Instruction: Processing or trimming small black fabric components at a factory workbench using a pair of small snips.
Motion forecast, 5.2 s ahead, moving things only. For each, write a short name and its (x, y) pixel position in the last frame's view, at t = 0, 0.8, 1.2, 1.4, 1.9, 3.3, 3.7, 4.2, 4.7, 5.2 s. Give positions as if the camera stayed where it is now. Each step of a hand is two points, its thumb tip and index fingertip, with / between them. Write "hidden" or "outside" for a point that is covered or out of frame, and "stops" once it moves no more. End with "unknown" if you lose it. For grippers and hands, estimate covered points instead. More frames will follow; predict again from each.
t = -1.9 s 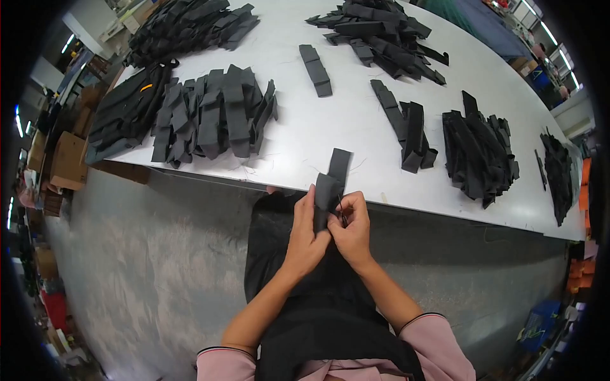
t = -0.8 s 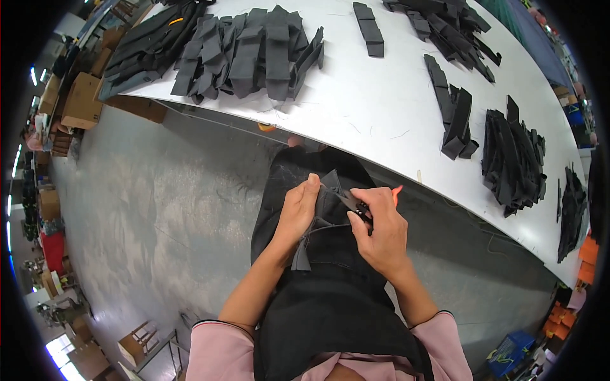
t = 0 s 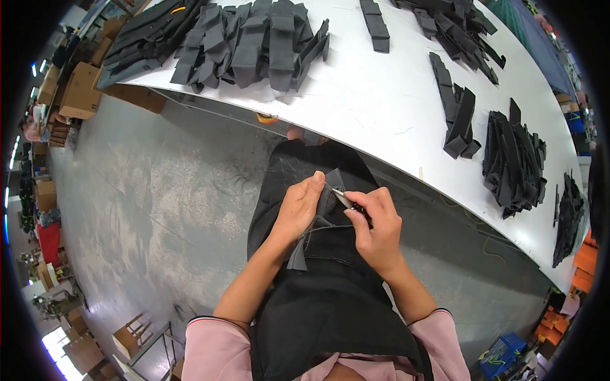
dark grey fabric strap: (322, 212) (323, 210) (327, 211) (327, 213) (329, 214) (316, 224) (315, 229) (317, 225) (334, 202) (319, 180)
small black thread snips: (352, 205) (345, 212) (346, 211) (346, 213) (347, 215) (342, 222) (340, 225) (350, 216) (355, 218) (350, 220)
left hand: (320, 170)/(321, 198) (321, 172)/(314, 192) (328, 178)/(314, 195) (329, 180)/(316, 198) (330, 181)/(316, 198) (323, 185)/(328, 204) (326, 187)/(331, 209) (324, 185)/(328, 202) (325, 231)/(336, 201) (326, 209)/(316, 187)
right hand: (349, 210)/(352, 194) (348, 219)/(348, 202) (348, 218)/(350, 202) (349, 219)/(351, 203) (349, 220)/(349, 206) (348, 227)/(346, 217) (346, 228)/(344, 218) (350, 222)/(352, 210) (358, 214)/(353, 206) (353, 227)/(348, 204)

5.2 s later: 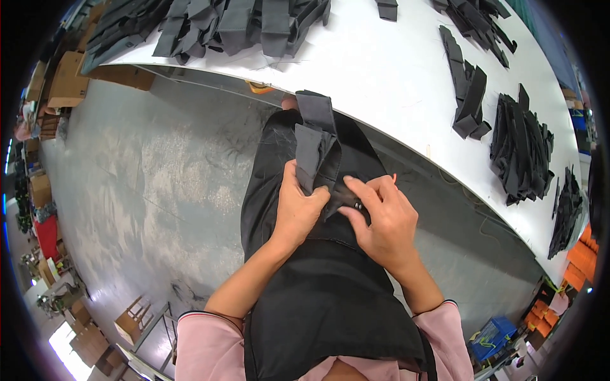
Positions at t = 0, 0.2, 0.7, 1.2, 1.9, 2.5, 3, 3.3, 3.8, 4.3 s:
dark grey fabric strap: (319, 155) (317, 155) (321, 154) (315, 159) (304, 150) (304, 151) (302, 147) (305, 145) (307, 147) (303, 156)
small black thread snips: (354, 201) (355, 196) (347, 194) (356, 188) (337, 212) (333, 212) (331, 214) (339, 190) (330, 195) (349, 191)
left hand: (326, 188)/(315, 162) (326, 186)/(314, 162) (329, 188)/(315, 165) (321, 181)/(309, 157) (282, 143)/(316, 133) (288, 146)/(318, 135) (277, 145)/(319, 136) (284, 149)/(322, 139) (288, 152)/(320, 142) (285, 152)/(307, 144)
right hand: (357, 208)/(353, 184) (354, 204)/(356, 180) (352, 203)/(351, 188) (354, 193)/(357, 177) (332, 216)/(337, 200) (330, 213)/(335, 203) (329, 218)/(332, 207) (333, 195)/(339, 180) (331, 197)/(334, 188) (345, 195)/(352, 184)

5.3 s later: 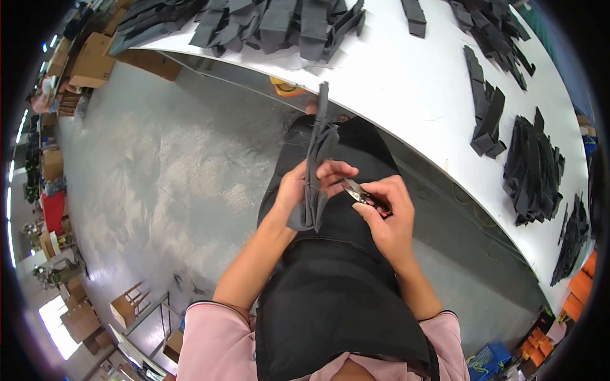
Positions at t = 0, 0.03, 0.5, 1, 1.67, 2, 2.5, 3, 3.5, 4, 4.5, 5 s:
dark grey fabric strap: (315, 160) (314, 160) (326, 168) (330, 169) (326, 166) (317, 158) (330, 166) (340, 177) (342, 184) (346, 183) (353, 185) (359, 208)
small black thread snips: (363, 195) (359, 195) (333, 207) (344, 209) (351, 213) (364, 224) (374, 188) (374, 174) (379, 185) (380, 185) (390, 181) (404, 174)
left hand: (316, 155)/(332, 169) (318, 157)/(327, 174) (328, 165)/(337, 193) (336, 170)/(350, 189) (314, 149)/(340, 155) (301, 141)/(325, 144) (316, 151)/(338, 157) (334, 167)/(345, 166) (337, 175)/(345, 176) (346, 178)/(352, 178) (354, 187)/(357, 185) (365, 183)/(374, 167)
right hand: (358, 205)/(367, 193) (354, 209)/(363, 194) (335, 212)/(338, 200) (336, 213)/(343, 203) (331, 215)/(338, 201) (343, 221)/(353, 213) (364, 194)/(374, 173) (372, 180)/(379, 164) (376, 189)/(381, 175) (377, 189)/(383, 175) (383, 187)/(395, 168) (383, 174)/(385, 170)

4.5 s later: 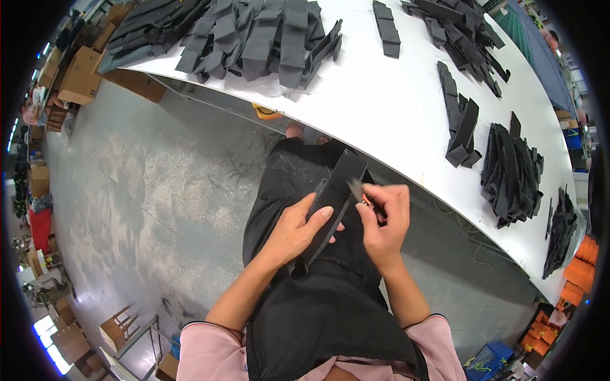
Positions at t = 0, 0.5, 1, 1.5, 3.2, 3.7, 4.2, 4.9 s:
dark grey fabric strap: (332, 206) (338, 226) (326, 230) (325, 232) (317, 246) (309, 199) (347, 203) (317, 212)
small black thread snips: (366, 199) (379, 191) (373, 199) (372, 208) (375, 224) (376, 212) (388, 178) (354, 203)
left hand: (332, 207)/(336, 205) (341, 203)/(351, 186) (335, 203)/(349, 190) (334, 206)/(347, 197) (335, 229)/(349, 222) (314, 212)/(325, 197) (348, 239)/(326, 163) (328, 201)/(330, 200)
right hand: (360, 205)/(369, 187) (359, 193)/(361, 189) (373, 204)/(375, 189) (372, 210)/(372, 198) (378, 228)/(374, 216) (374, 216)/(378, 204) (370, 181)/(371, 182) (351, 209)/(356, 195)

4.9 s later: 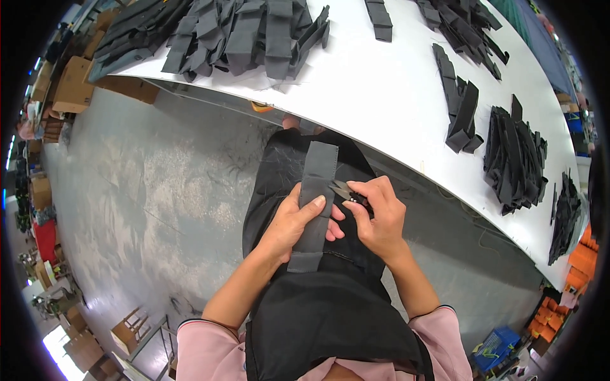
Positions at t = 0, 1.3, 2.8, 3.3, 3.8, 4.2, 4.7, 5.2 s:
dark grey fabric strap: (314, 206) (320, 204) (317, 213) (313, 219) (313, 205) (308, 196) (310, 196) (317, 200)
small black thread snips: (352, 195) (341, 195) (336, 216) (329, 224) (340, 223) (337, 223) (343, 227) (349, 194)
left hand: (324, 195)/(327, 192) (334, 202)/(332, 193) (326, 221)/(328, 208) (323, 229)/(326, 218) (317, 213)/(319, 199) (307, 199)/(314, 188) (310, 194)/(317, 192) (317, 199)/(322, 195)
right hand: (349, 201)/(353, 186) (340, 202)/(342, 189) (339, 221)/(340, 210) (333, 228)/(331, 217) (341, 230)/(341, 215) (337, 228)/(338, 213) (343, 231)/(345, 220) (348, 199)/(353, 185)

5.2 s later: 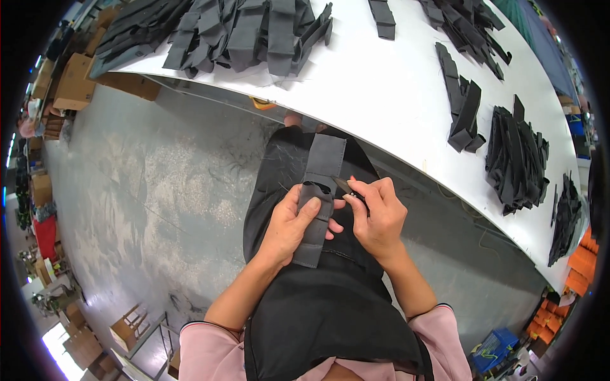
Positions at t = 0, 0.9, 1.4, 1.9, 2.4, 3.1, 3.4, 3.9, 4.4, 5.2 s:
dark grey fabric strap: (318, 198) (323, 200) (324, 202) (324, 203) (299, 179) (294, 173) (296, 172) (299, 171) (309, 173) (304, 179)
small black thread snips: (351, 192) (340, 198) (340, 196) (343, 197) (349, 217) (333, 239) (316, 237) (316, 235) (332, 249) (347, 226)
left hand: (319, 196)/(323, 192) (327, 206)/(325, 185) (329, 209)/(328, 187) (327, 207)/(328, 191) (292, 165)/(309, 165) (286, 154)/(298, 157) (288, 153)/(301, 155) (292, 157)/(301, 156) (299, 165)/(320, 165) (297, 160)/(309, 165)
right hand: (350, 197)/(355, 183) (342, 203)/(342, 186) (346, 201)/(344, 185) (344, 202)/(343, 191) (349, 225)/(350, 210) (334, 244)/(332, 231) (319, 243)/(316, 229) (321, 241)/(317, 228) (335, 230)/(324, 221) (347, 231)/(347, 217)

